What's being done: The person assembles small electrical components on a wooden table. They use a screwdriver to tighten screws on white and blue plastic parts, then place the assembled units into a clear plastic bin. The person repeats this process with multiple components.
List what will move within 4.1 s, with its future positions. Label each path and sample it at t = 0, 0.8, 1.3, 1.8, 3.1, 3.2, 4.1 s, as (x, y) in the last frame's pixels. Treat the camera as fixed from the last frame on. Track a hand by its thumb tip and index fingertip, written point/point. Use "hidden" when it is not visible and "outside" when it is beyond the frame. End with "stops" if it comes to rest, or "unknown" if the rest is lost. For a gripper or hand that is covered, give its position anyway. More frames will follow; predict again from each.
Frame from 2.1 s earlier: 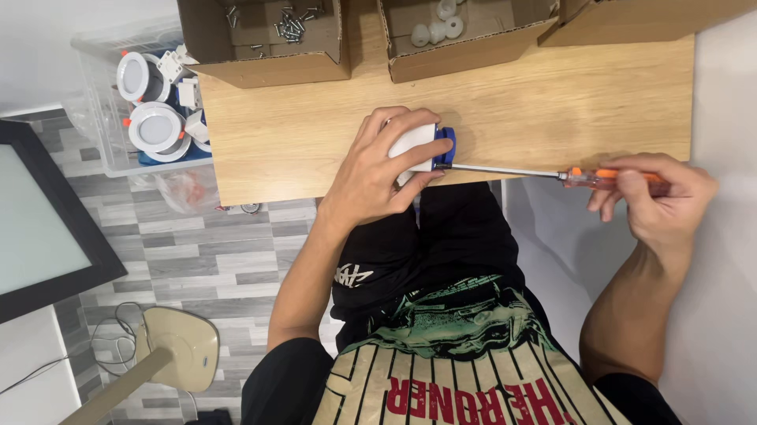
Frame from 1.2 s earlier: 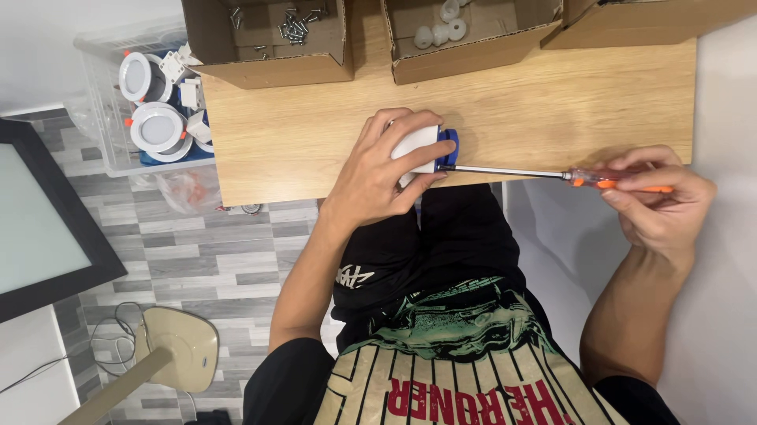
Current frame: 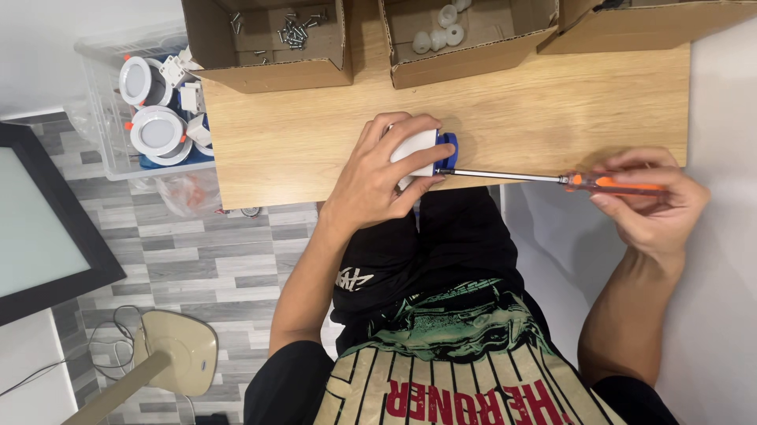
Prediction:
orange-handled screwdriver: (561, 179) (559, 180) (561, 178) (561, 177) (576, 185) (579, 188) (589, 173)
left hand: (441, 172)/(449, 150) (441, 171)/(449, 150) (433, 172)/(447, 153) (433, 171)/(447, 152) (450, 176)/(450, 156) (452, 182)/(450, 170) (310, 42)/(276, 55)
right hand: (592, 196)/(621, 179) (613, 175)/(605, 168) (625, 165)/(612, 157) (613, 174)/(615, 157) (617, 203)/(639, 188) (623, 205)/(645, 194) (632, 195)/(655, 188)

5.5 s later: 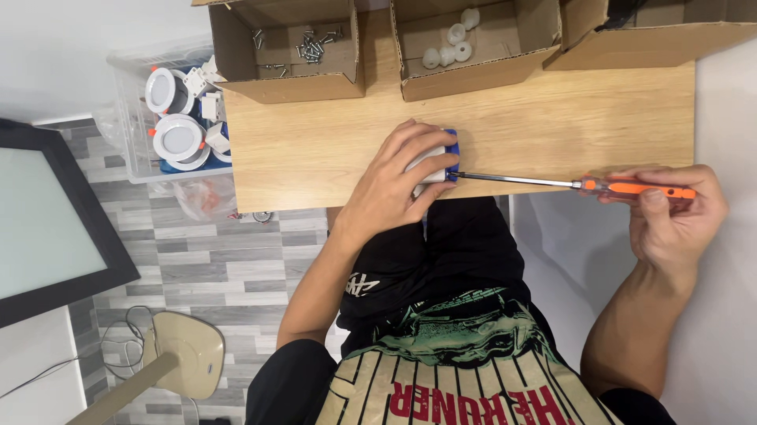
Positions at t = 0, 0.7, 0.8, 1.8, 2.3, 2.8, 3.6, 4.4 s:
left hand: (455, 180)/(456, 161) (451, 180)/(456, 167) (450, 181)/(456, 168) (449, 181)/(453, 170) stops
right hand: (650, 189)/(651, 179) (616, 197)/(627, 181) (607, 204)/(631, 189) (605, 196)/(618, 185) (607, 183)/(611, 178) (614, 175)/(610, 175) (608, 186)/(618, 177) (604, 202)/(633, 184)

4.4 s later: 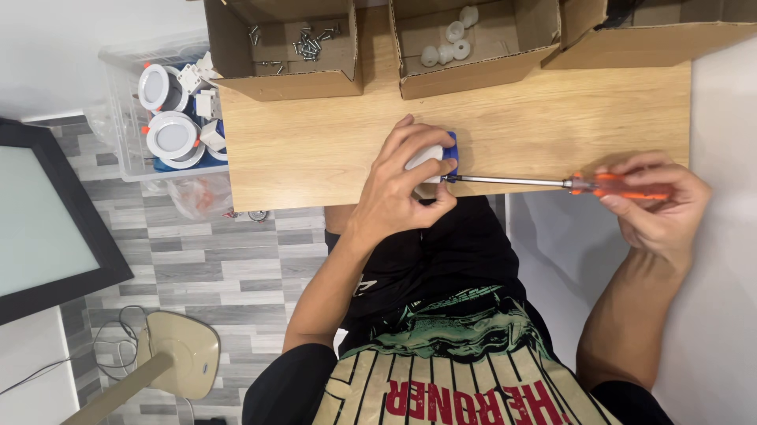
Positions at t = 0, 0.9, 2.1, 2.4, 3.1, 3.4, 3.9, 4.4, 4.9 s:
orange-handled screwdriver: (565, 183) (567, 185) (602, 169) (574, 139) (544, 122) (544, 121) (546, 123) (548, 121) (566, 102)
blue socket with flip lid: (451, 155) (447, 156) (454, 149) (454, 149) (455, 155) (456, 151) (444, 136) (457, 142) outside
white square socket housing: (426, 163) (424, 164) (425, 148) (425, 148) (435, 156) (431, 161) (426, 153) (436, 136) (436, 136)
black rubber gasket: hidden hidden hidden hidden hidden hidden hidden (463, 142) outside
small metal screw: (445, 178) (444, 178) (452, 166) (322, 48) hidden hidden hidden hidden hidden
left hand: (446, 180)/(450, 173) (444, 179)/(446, 173) (453, 170)/(450, 166) (323, 49)/(316, 54) (468, 199)/(471, 124) (463, 176)/(475, 126) (454, 165)/(467, 105) (458, 190)/(447, 123) (543, 29)/outside
right hand: (603, 201)/(631, 183) (610, 191)/(620, 176) (639, 190)/(673, 192) (603, 155)/(628, 151) (576, 139)/(592, 131) (575, 135)/(591, 129) (571, 135)/(590, 130) (585, 129)/(607, 124) outside

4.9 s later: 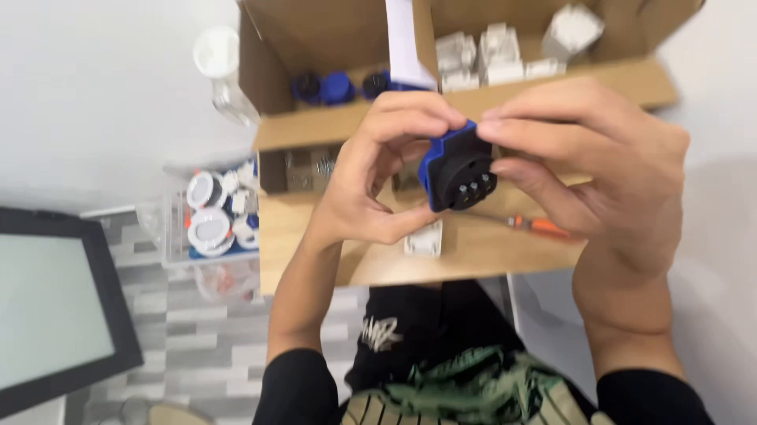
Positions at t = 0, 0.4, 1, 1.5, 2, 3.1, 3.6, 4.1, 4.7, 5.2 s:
orange-handled screwdriver: (511, 221) (511, 221) (511, 221) (511, 221) (499, 218) (551, 70) (428, 82) (430, 86) (407, 114) (398, 109)
blue socket with flip lid: (458, 168) (452, 112) (350, 55) (356, 56) (410, 67) (356, 75) (326, 80) (330, 76) (310, 88) (299, 81)
black rubber gasket: (457, 159) (455, 113) (592, 122) (565, 140) hidden hidden hidden hidden hidden hidden
left hand: (446, 198)/(441, 128) (446, 130)/(442, 74) (374, 98)/(294, 17) (391, 98)/(319, 8) (365, 43)/(414, 28) (404, 150)/(328, 39) (390, 63)/(334, 9) (379, 42)/(328, 18) (351, 43)/(303, 33) (331, 37)/(289, 23)
right hand: (495, 157)/(485, 129) (485, 73)/(482, 82) (697, 79)/(671, 114) (599, 142)/(590, 135) (489, 232)/(497, 213) (592, 117)/(623, 30) (504, 102)/(460, 83) (502, 102)/(454, 86) (457, 133)/(412, 104) (451, 133)/(413, 102)

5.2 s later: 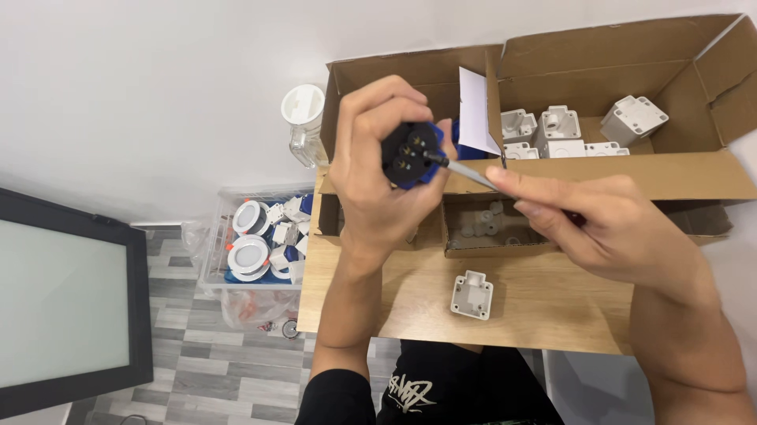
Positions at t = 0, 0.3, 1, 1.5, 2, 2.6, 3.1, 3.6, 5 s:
orange-handled screwdriver: (503, 189) (502, 194) (514, 207) (497, 194) (495, 192) (491, 220) (640, 147) (637, 220) outside
blue socket with flip lid: (413, 155) (422, 156) (422, 154) (412, 146) (413, 143) (410, 161) (398, 112) (492, 133) (524, 178)
left hand: (448, 121)/(421, 110) (456, 123)/(431, 111) (455, 119)/(435, 111) (452, 115)/(426, 103) (449, 106)/(422, 97) (445, 121)/(420, 114) (429, 146)/(398, 60) (467, 94)/(508, 112) (491, 132)/(555, 186)
right hand: (530, 208)/(498, 175) (532, 214)/(500, 184) (524, 218)/(481, 178) (511, 208)/(476, 176) (505, 210)/(475, 178) (505, 231)/(459, 198) (627, 151)/(601, 125) (530, 190)/(568, 132) (628, 112)/(611, 174)

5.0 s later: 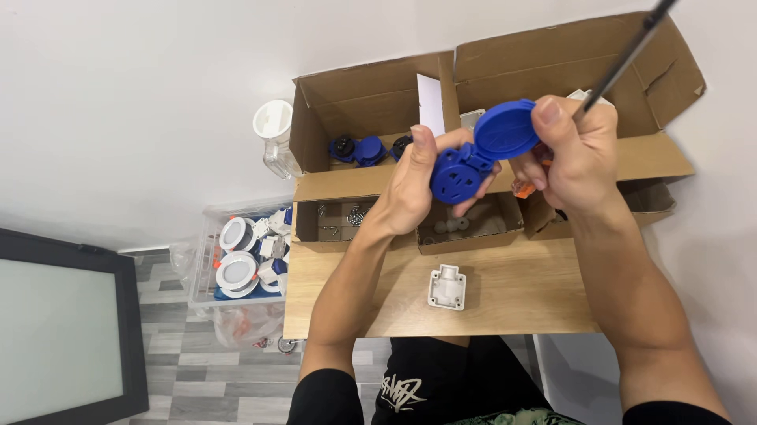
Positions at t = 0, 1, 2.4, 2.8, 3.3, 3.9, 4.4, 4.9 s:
orange-handled screwdriver: (582, 112) (517, 195) (506, 214) (560, 178) (540, 188) (544, 198) (537, 201) (506, 188)
blue socket with flip lid: (464, 169) (448, 165) (443, 169) (439, 165) (451, 170) (448, 155) (452, 157) (400, 133)
left hand: (420, 129)/(494, 174) (374, 131)/(477, 145) (411, 145)/(469, 135) (457, 194)/(462, 127) (481, 211)/(457, 122) (448, 191)/(428, 130) (448, 188)/(431, 144) (415, 149)/(406, 97)
right hand: (543, 103)/(544, 160) (448, 214)/(468, 132) (437, 188)/(459, 150) (510, 154)/(494, 122) (491, 162)/(487, 143) (499, 177)/(493, 109) (472, 174)/(492, 133) (464, 171)/(463, 152)

